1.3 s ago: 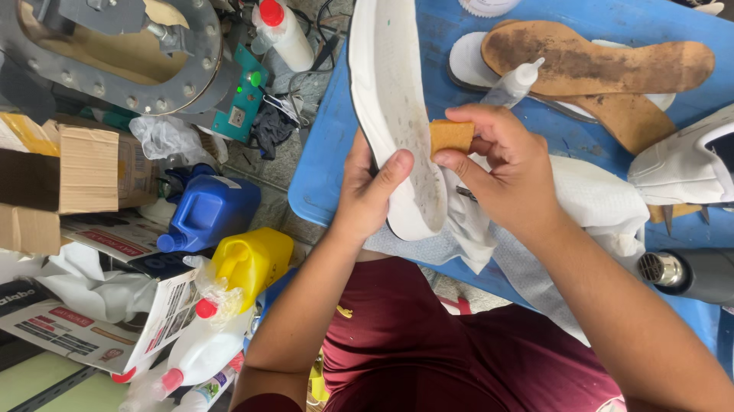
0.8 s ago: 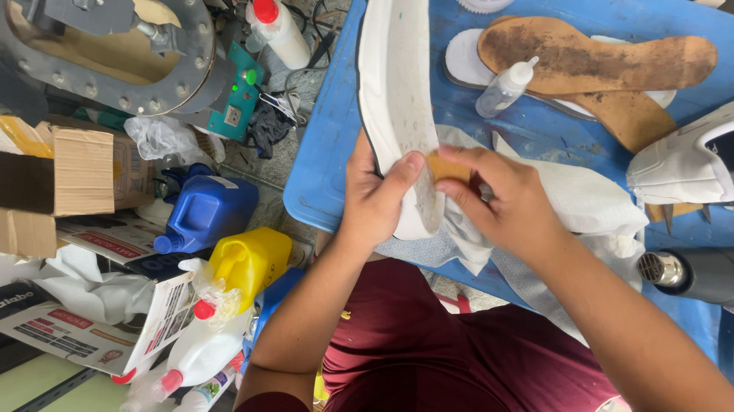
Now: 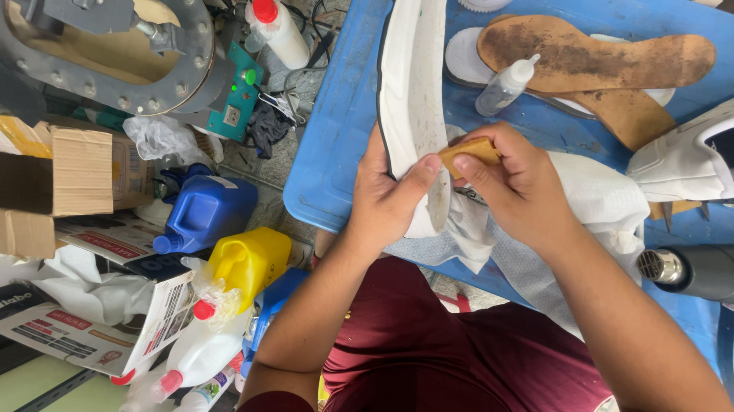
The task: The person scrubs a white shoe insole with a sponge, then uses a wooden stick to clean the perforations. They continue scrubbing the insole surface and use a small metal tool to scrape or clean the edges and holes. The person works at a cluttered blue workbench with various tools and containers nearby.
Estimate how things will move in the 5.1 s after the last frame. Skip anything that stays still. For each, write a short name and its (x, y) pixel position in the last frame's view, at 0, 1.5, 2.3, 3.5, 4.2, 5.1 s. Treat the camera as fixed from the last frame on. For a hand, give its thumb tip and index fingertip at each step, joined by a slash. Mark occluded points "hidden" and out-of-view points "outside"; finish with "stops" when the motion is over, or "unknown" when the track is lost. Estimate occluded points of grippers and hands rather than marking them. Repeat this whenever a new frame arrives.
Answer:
white shoe sole: (415, 109) (426, 108) (421, 107) (437, 108) (438, 116) (441, 118)
tan sponge piece: (468, 154) (466, 170) (473, 150) (477, 164) stops
left hand: (431, 162)/(415, 113) (439, 161)/(422, 104) (431, 163)/(424, 120) (445, 164)/(436, 117) (449, 168)/(439, 117) (452, 173)/(438, 124)
right hand: (459, 165)/(459, 152) (456, 187)/(475, 168) (462, 165)/(485, 150) (465, 178)/(486, 164) stops

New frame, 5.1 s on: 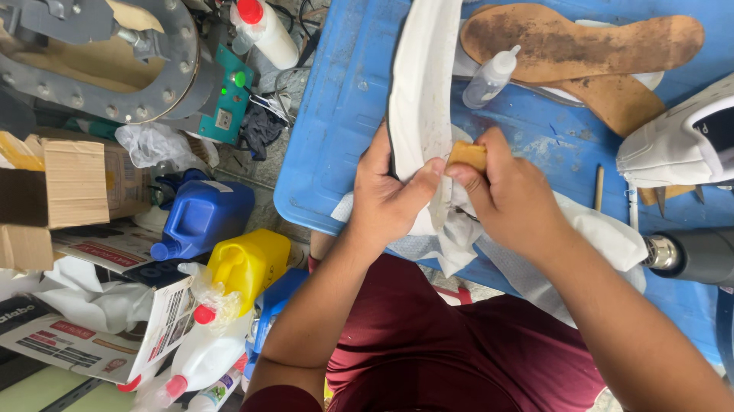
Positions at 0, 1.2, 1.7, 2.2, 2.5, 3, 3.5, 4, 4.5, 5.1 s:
white shoe sole: (423, 109) (366, 66) (371, 69) (402, 70) (393, 68) (424, 69) (421, 74) (421, 79) (395, 88) (407, 87)
tan sponge piece: (467, 156) (530, 262) (446, 124) (441, 148) (449, 120) (458, 154) (456, 142) (463, 146) (462, 132) (482, 131)
left hand: (438, 163)/(421, 116) (394, 124)/(383, 57) (393, 133)/(394, 94) (420, 143)/(404, 96) (420, 130)/(407, 99) (443, 136)/(408, 59) (437, 134)/(417, 75) (438, 147)/(423, 100) (430, 164)/(410, 121) (438, 165)/(425, 127)
right hand: (454, 170)/(477, 155) (512, 276)/(519, 254) (432, 137)/(448, 125) (432, 164)/(447, 150) (438, 135)/(458, 117) (446, 165)/(455, 144) (441, 155)/(457, 135) (450, 161)/(466, 151) (451, 143)/(467, 131) (468, 147)/(481, 152)

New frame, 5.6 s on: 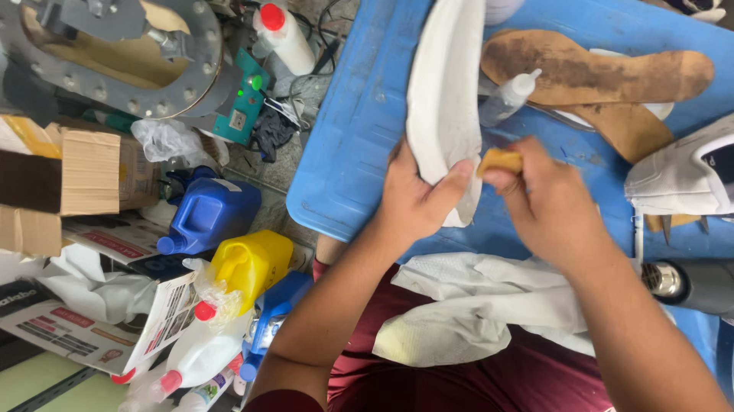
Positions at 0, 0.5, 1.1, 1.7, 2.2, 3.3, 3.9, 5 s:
white shoe sole: (446, 105) (466, 111) (492, 105) (490, 111) (488, 112) (506, 120) (497, 112) (543, 113)
tan sponge piece: (500, 161) (502, 156) (514, 155) (517, 166) (534, 150) (525, 181) (536, 156) (538, 193)
left hand: (460, 167)/(446, 127) (481, 153)/(470, 109) (505, 156)/(477, 82) (502, 163)/(494, 114) (498, 167)/(490, 121) (514, 177)/(498, 105) (503, 171)/(496, 118) (534, 192)/(513, 95)
right hand: (490, 170)/(503, 159) (482, 170)/(506, 161) (498, 171)/(516, 159) (497, 180)/(518, 165) (512, 165)/(532, 156) (502, 190)/(518, 186) (509, 170)/(527, 170) (518, 199)/(517, 190)

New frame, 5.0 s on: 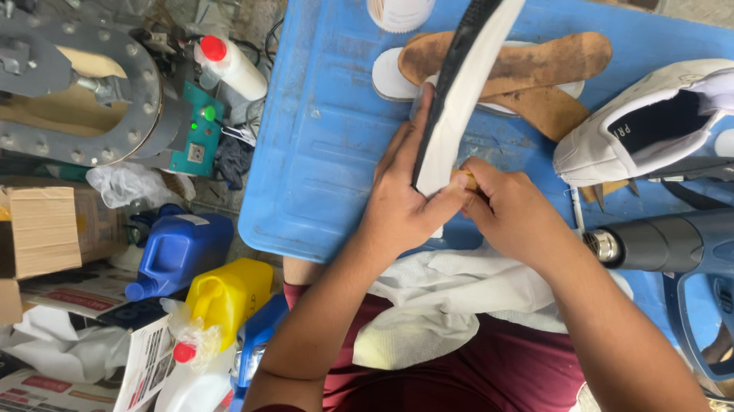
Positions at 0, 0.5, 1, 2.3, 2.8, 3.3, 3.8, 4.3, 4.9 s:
white shoe sole: (456, 103) (448, 113) (441, 109) (358, 120) (301, 142) (296, 156) (353, 148) stops
tan sponge piece: (468, 180) (467, 170) (469, 156) (500, 173) (467, 156) stops
small clear squeeze bottle: (440, 86) (440, 86) (440, 86) (440, 86) (440, 86) (358, 101) (492, 4) (493, 3) (476, 2)
left hand: (464, 180)/(423, 90) (460, 172)/(426, 85) (456, 168)/(424, 93) (355, 147)/(362, 127) (293, 173)/(270, 137) (299, 188)/(267, 172) (364, 193)/(357, 188) (416, 212)/(409, 208) (424, 205)/(418, 207)
right hand: (458, 187)/(456, 178) (458, 187)/(467, 177) (458, 168)/(474, 161) (476, 187)/(502, 165) (415, 162)/(441, 112) (382, 123)/(365, 75) outside (503, 43)/outside (479, 3)/outside

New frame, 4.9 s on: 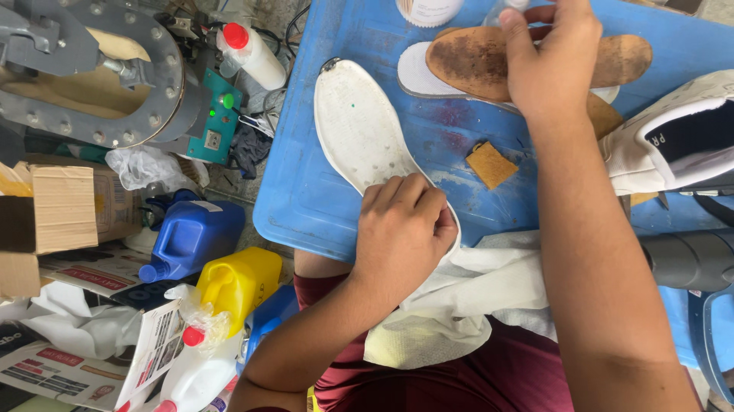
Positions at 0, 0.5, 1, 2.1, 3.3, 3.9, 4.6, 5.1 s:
white shoe sole: (376, 154) (374, 156) (382, 156) (387, 158) (384, 158) (349, 109) (379, 106) (393, 106)
tan sponge piece: (491, 165) (491, 165) (491, 165) (475, 207) (467, 209) (456, 172) (440, 164) (448, 155)
left hand: (441, 212)/(434, 214) (440, 214)/(432, 216) (418, 227)/(416, 215) (437, 221)/(434, 206) (358, 171)/(302, 115) (380, 167)/(368, 110) (407, 155)/(394, 113) (418, 161)/(398, 105)
right hand: (507, 13)/outside (497, 29)/(523, 6) (497, 132)/(515, 109) (469, 220)/(446, 197) (442, 239)/(434, 194) (446, 187)/(441, 158) (426, 174)/(439, 162) (433, 164)/(443, 146)

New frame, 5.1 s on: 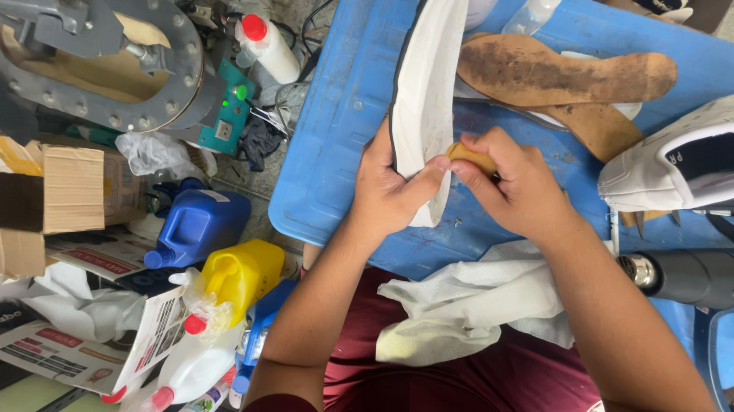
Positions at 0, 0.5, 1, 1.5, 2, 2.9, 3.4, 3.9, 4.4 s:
white shoe sole: (425, 105) (389, 122) (396, 149) (396, 149) (385, 156) (420, 105) (439, 107) stops
tan sponge piece: (471, 158) (489, 166) (480, 177) (484, 162) (458, 185) (470, 162) (465, 147) (475, 166) (475, 150)
left hand: (441, 162)/(426, 105) (384, 147)/(379, 127) (469, 199)/(461, 159) (332, 137)/(310, 123) (390, 172)/(314, 130) (412, 164)/(398, 94) (444, 153)/(404, 73) (442, 152)/(402, 74) (450, 159)/(405, 76)
right hand: (454, 166)/(466, 149) (479, 179)/(483, 158) (465, 193)/(477, 167) (487, 170)/(491, 137) (462, 182)/(467, 164) (455, 173)/(465, 147) (461, 163)/(471, 147) (461, 180)/(472, 150) (469, 159)/(479, 147)

